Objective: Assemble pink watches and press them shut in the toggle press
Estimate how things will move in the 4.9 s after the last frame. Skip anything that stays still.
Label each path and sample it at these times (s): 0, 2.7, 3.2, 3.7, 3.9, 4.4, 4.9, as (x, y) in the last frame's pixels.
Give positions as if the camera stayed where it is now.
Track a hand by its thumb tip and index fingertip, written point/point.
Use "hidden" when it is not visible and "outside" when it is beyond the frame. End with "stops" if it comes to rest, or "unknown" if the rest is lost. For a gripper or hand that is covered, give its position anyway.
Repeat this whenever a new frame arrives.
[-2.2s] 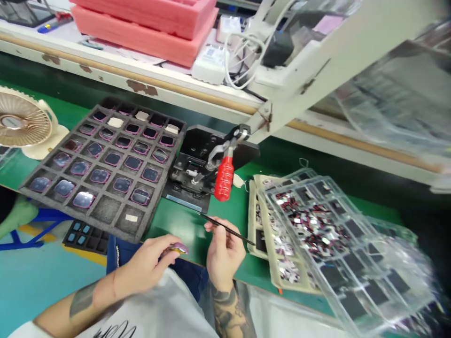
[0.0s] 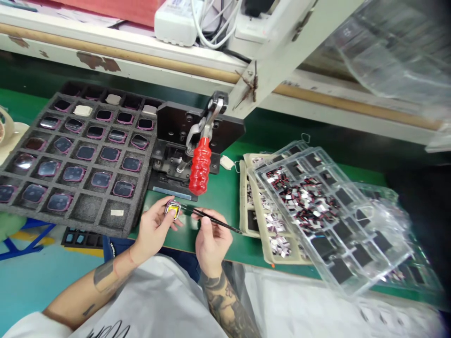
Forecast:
pink watch body: (173, 209) hidden hidden (175, 215) (175, 213) (178, 216) (179, 217)
clear tray of dark red parts: (331, 216) outside outside outside hidden hidden hidden
clear tray with black squares: (292, 153) (292, 153) (343, 213) (353, 224) (445, 236) (405, 240) (405, 240)
right hand: (204, 217)/(204, 212) (444, 285)/(436, 283) (383, 265)/(403, 261) (432, 284)/(435, 267) outside (410, 287)/(404, 279) (315, 222)/(306, 224)

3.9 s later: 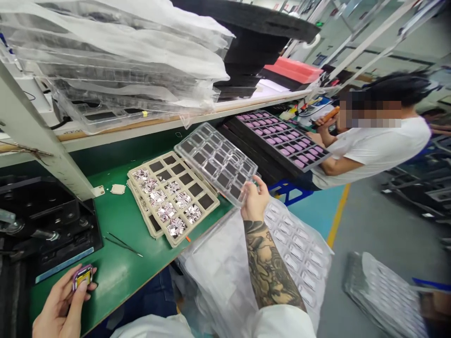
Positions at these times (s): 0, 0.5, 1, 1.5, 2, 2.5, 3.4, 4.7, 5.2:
pink watch body: (83, 277) (83, 278) (84, 279) (79, 277) (73, 287) (88, 290) (90, 288) (119, 269) (110, 273)
left hand: (87, 280)/(79, 266) (86, 282)/(80, 266) (84, 284)/(82, 270) (78, 280)/(86, 272) (73, 286)/(86, 285) (88, 290)/(99, 287) (96, 287)/(102, 286) (129, 279)/(124, 258) unknown
right hand: (246, 180)/(251, 175) (222, 195)/(222, 192) (181, 192)/(182, 195) (136, 243)/(132, 248) (96, 256)/(96, 255) (90, 267)/(88, 265) (99, 274)/(92, 283) (266, 294)/(259, 277) outside/(287, 322)

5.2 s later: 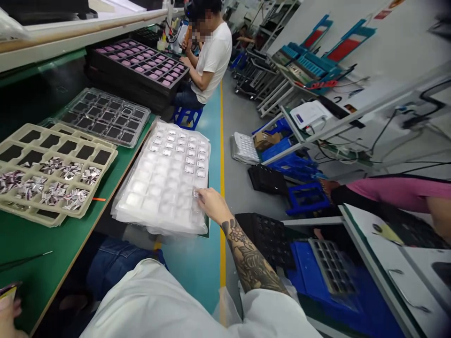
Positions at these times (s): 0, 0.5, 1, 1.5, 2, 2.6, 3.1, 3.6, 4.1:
pink watch body: (15, 289) (0, 303) outside outside outside outside outside outside outside
pink watch back cover: (197, 193) (191, 185) outside outside outside outside outside outside outside
right hand: (201, 198)/(196, 192) (193, 187)/(188, 184) outside outside outside outside outside unknown

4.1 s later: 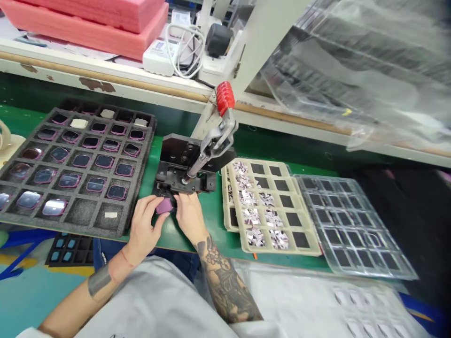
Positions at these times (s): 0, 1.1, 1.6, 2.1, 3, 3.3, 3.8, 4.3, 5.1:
black tweezers: (197, 213) (197, 213) (202, 208) (206, 204) (215, 236) (211, 223) (227, 231) (202, 222) (207, 215)
pink watch body: (163, 207) (166, 191) hidden hidden hidden hidden hidden hidden hidden
pink watch body: (55, 207) (55, 207) (55, 205) (99, 210) (177, 221) (177, 221) (178, 215) (176, 219) (179, 222)
toggle press with red handle: (192, 164) (172, 174) (169, 177) (192, 171) stops
pink watch back cover: (163, 206) (165, 190) hidden hidden hidden hidden hidden hidden hidden
left hand: (164, 212)/(164, 199) (110, 220)/(112, 211) (57, 210)/(65, 201) unknown
right hand: (178, 197)/(171, 190) (238, 127)/(241, 86) (177, 195)/(185, 195) (205, 224)/(201, 210) (196, 228)/(196, 222) (196, 223)/(194, 221) (218, 229)/(214, 229) (216, 217)/(210, 211) (255, 204)/(247, 199)

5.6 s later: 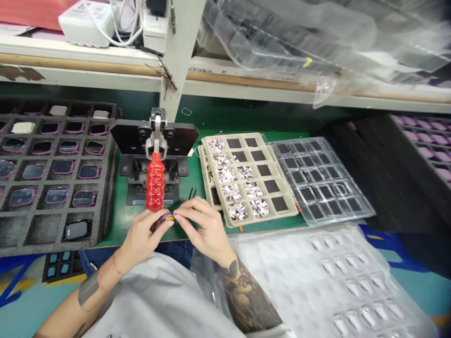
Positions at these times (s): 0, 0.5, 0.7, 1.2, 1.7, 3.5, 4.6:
pink watch body: (166, 218) (164, 222) (169, 226) (182, 225) hidden (151, 222) hidden
toggle press with red handle: (154, 158) (154, 158) (154, 158) (154, 158) (154, 158) (126, 159) (154, 158)
pink watch back cover: hidden hidden hidden hidden (362, 327) (151, 221) hidden
left hand: (171, 221)/(172, 220) (170, 224)/(169, 228) (172, 227)/(177, 225) (185, 233)/(185, 217) unknown
right hand: (177, 215)/(171, 214) (168, 232)/(161, 218) (180, 231)/(179, 215) (314, 276)/(306, 262) outside/(356, 319) (165, 167)/(180, 86) (183, 207)/(180, 187)

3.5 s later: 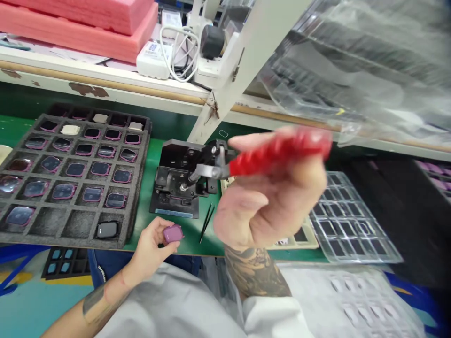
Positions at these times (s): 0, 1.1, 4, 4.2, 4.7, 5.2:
black tweezers: (206, 223) hidden (219, 244) (227, 237) (213, 238) (229, 238)
pink watch body: hidden (205, 216) (76, 228) stops
pink watch body: (19, 216) (19, 216) hidden (185, 237) (187, 232) (183, 228)
pink watch back cover: hidden (205, 215) (76, 227) stops
left hand: (181, 243)/(173, 229) (177, 204)/(181, 200) unknown
right hand: (251, 198)/(269, 138) (207, 224)/(207, 204) (213, 239)/(209, 231) (216, 233)/(213, 229) (200, 234)/(199, 231) (216, 235)/(216, 230)

